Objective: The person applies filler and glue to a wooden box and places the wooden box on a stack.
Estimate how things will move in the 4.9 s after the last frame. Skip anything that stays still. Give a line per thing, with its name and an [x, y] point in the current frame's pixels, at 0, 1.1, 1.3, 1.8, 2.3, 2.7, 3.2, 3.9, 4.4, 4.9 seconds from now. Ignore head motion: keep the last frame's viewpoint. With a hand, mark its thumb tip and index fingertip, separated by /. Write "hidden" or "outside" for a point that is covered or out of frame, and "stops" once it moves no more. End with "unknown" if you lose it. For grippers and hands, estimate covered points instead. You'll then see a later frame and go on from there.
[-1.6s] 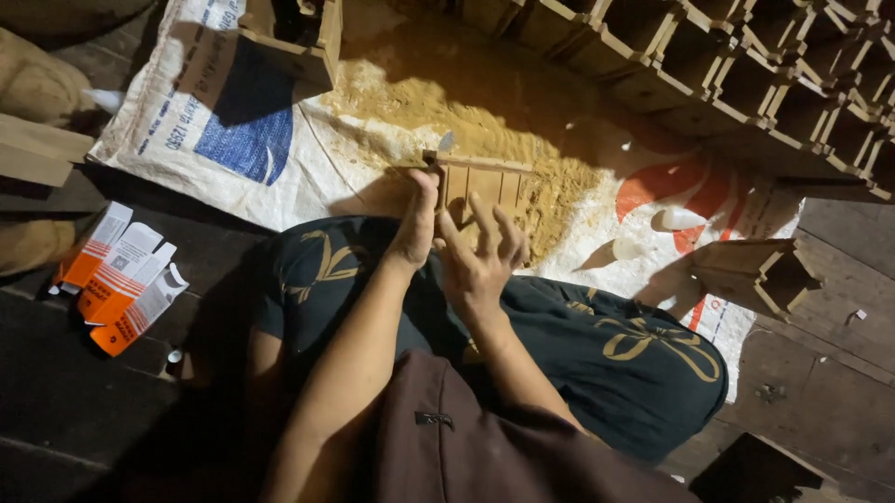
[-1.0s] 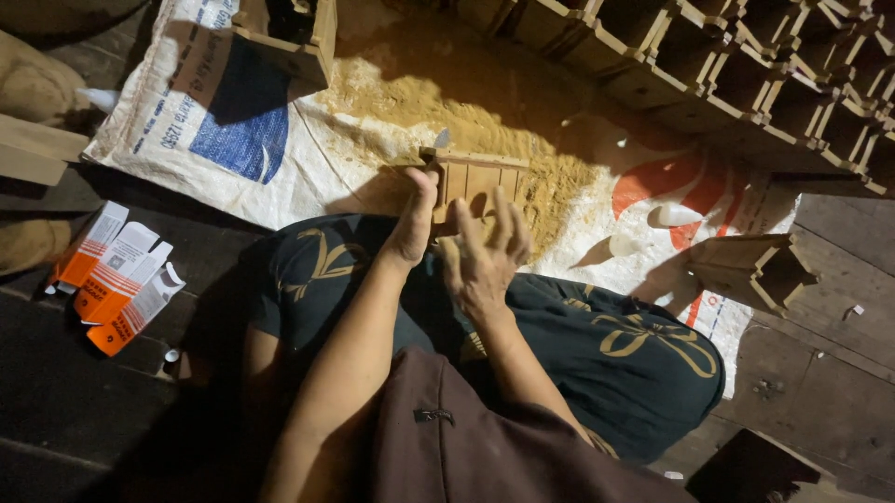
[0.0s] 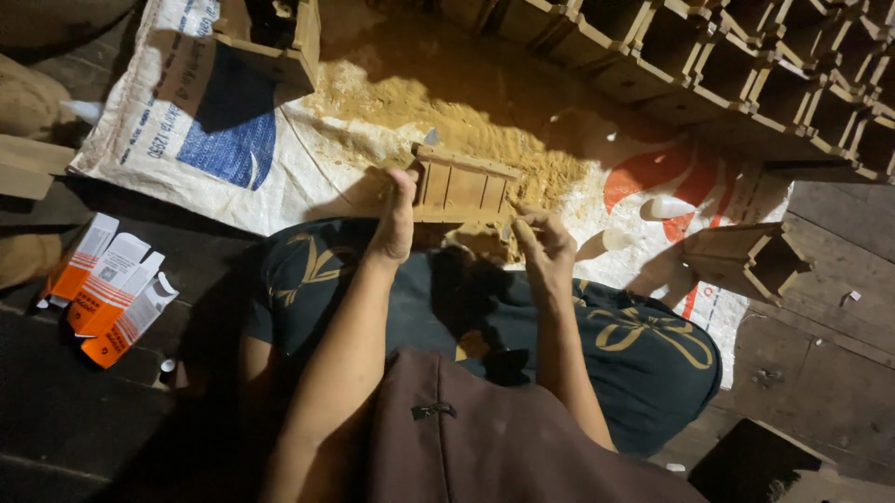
grooved wooden box: [463, 187] [463, 191] [463, 186] [467, 189] [451, 175] [465, 187] [467, 188] [466, 191] [467, 186] [474, 201]
left hand: [389, 175]/[416, 156] [400, 173]/[425, 151] [392, 177]/[417, 157] [399, 169]/[439, 131] [388, 164]/[428, 122] [403, 170]/[443, 138] [400, 164]/[439, 141] [403, 168]/[443, 136] [389, 176]/[426, 155] [401, 179]/[437, 166]
right hand: [512, 219]/[516, 219] [490, 228]/[512, 203] [454, 241]/[456, 216] [416, 248]/[421, 217] [517, 251]/[511, 236] [504, 218]/[504, 228] [427, 242]/[427, 230] [439, 254]/[435, 231] [493, 243]/[508, 241] [492, 238]/[513, 225]

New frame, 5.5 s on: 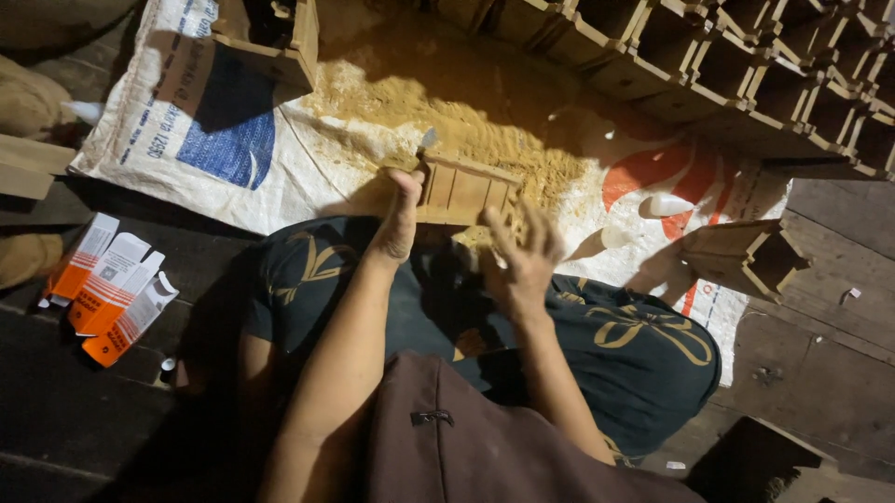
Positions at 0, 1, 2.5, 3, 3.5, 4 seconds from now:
small white glue bottle: [615, 238] [615, 238] [615, 238] [581, 235] [460, 243] [454, 239]
left hand: [392, 175]/[426, 155] [408, 172]/[438, 146] [385, 176]/[424, 151] [398, 169]/[435, 142] stops
right hand: [488, 237]/[491, 206] [477, 228]/[469, 223] [597, 240]/[647, 245] [572, 231]/[591, 214] [456, 250]/[467, 235] [454, 242]/[461, 231]

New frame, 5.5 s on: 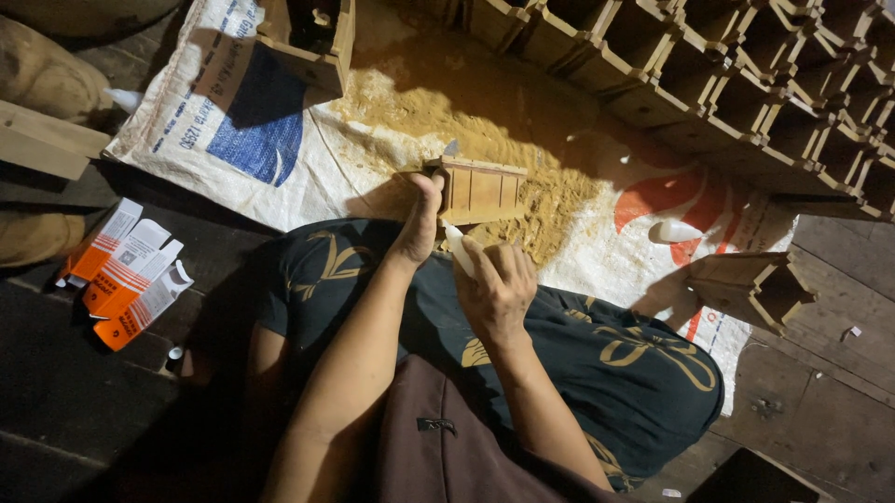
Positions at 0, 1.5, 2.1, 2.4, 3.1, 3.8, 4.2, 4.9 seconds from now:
grooved wooden box: [480, 191] [480, 193] [481, 194] [481, 193] [479, 195] [482, 196] [480, 199] [419, 160]
small white glue bottle: [460, 247] [484, 247] [498, 248] [504, 246] [517, 246] [534, 244] [600, 252] [611, 255]
left hand: [420, 178]/[449, 162] [416, 181]/[446, 164] [424, 177]/[458, 157] [423, 179]/[457, 157] [424, 172]/[460, 151] [422, 175]/[461, 150] [431, 189]/[452, 161] [410, 201]/[399, 194]
right hand: [461, 250]/[465, 243] [484, 252]/[491, 245] [493, 249]/[503, 240] [501, 246]/[509, 239] [514, 247]/[522, 241] [530, 247]/[540, 242] [594, 251]/[610, 248] [614, 259]/[654, 260]

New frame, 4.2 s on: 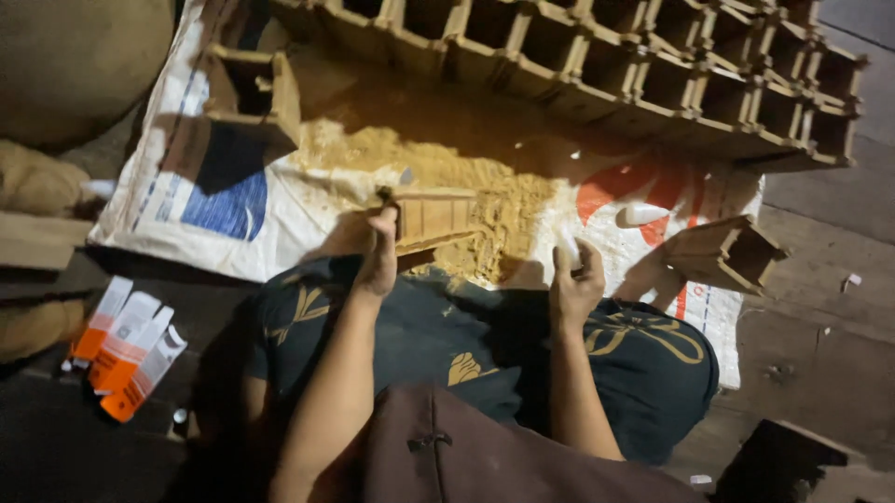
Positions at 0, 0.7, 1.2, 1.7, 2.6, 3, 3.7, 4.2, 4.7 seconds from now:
grooved wooden box: [432, 218] [384, 192] [355, 232] [373, 255] [398, 225] [412, 215] [443, 205] [466, 214] [447, 222]
left hand: [380, 218]/[403, 188] [383, 232]/[372, 227] [321, 267]/[324, 252] [334, 278]/[341, 254] [423, 260]/[407, 244] [429, 251]/[409, 252] [477, 232]/[471, 221] [497, 239]/[490, 218] [448, 193]/[464, 173]
right hand: [560, 247]/[576, 241] [589, 251]/[626, 245] [490, 308]/[492, 303] [443, 419]/[465, 432] [494, 244]/[494, 234] [509, 235]/[511, 221] [486, 230]/[486, 236] [511, 213]/[507, 212] [518, 210]/[517, 205]

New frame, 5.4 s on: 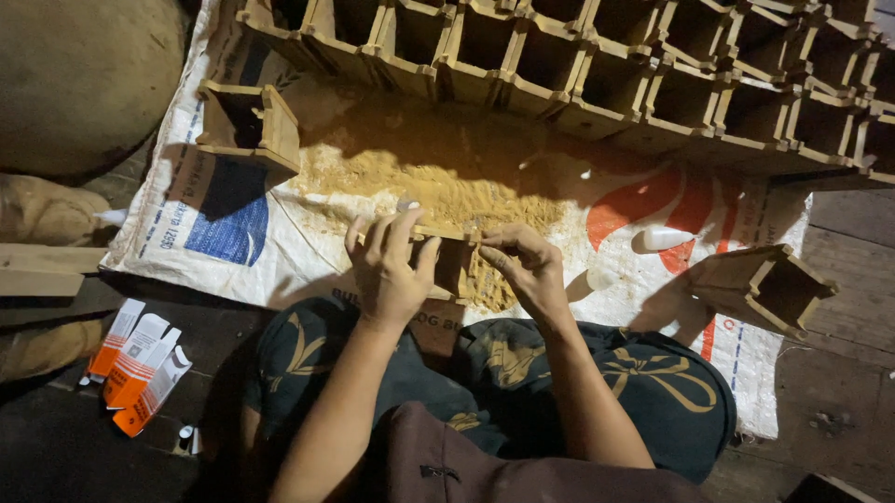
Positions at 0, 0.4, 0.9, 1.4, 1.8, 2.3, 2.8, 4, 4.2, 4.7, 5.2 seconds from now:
grooved wooden box: [439, 264] [444, 265] [448, 265] [447, 267] [459, 267] [466, 274] [459, 272] [447, 252] [441, 254] stops
left hand: [437, 239]/[424, 213] [449, 243]/[435, 214] [454, 243]/[422, 206] [426, 241]/[424, 213] [440, 249]/[426, 206] [459, 261]/[444, 226] [448, 266]/[442, 227] [423, 238]/[407, 213] [415, 237]/[394, 210] stops
right hand: [477, 250]/[480, 241] [477, 257]/[491, 243] [485, 243]/[491, 233] [495, 246]/[498, 233] [516, 250]/[505, 247] [472, 255]/[473, 252] [466, 256]/[458, 251] [505, 274]/[506, 262] [492, 278]/[500, 278] [486, 278]/[489, 274] [472, 275]/[475, 266]

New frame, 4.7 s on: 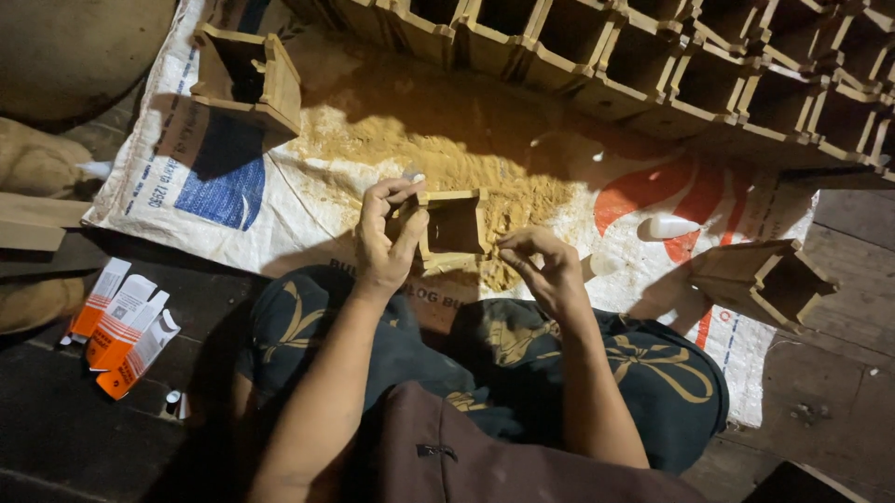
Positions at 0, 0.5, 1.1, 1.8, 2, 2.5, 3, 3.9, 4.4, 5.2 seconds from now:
grooved wooden box: [449, 231] [446, 229] [453, 227] [466, 225] [466, 224] [466, 227] [466, 228] [469, 225] [467, 226] [462, 227]
left hand: [422, 211]/[404, 184] [419, 210]/[400, 182] [427, 207]/[415, 186] [453, 213]/[439, 190] [453, 210]/[441, 188] [446, 212]/[432, 189] [447, 212]/[434, 191] [459, 211]/[444, 190] [449, 212]/[438, 190] [438, 207]/[424, 186]
right hand: [494, 256]/[497, 252] [481, 252]/[484, 242] [499, 247]/[504, 245] [458, 269]/[462, 267] [447, 260]/[455, 252] [523, 256]/[508, 257] [513, 275]/[515, 269] [474, 258]/[457, 254] [484, 269]/[457, 270] [520, 260]/[515, 252]

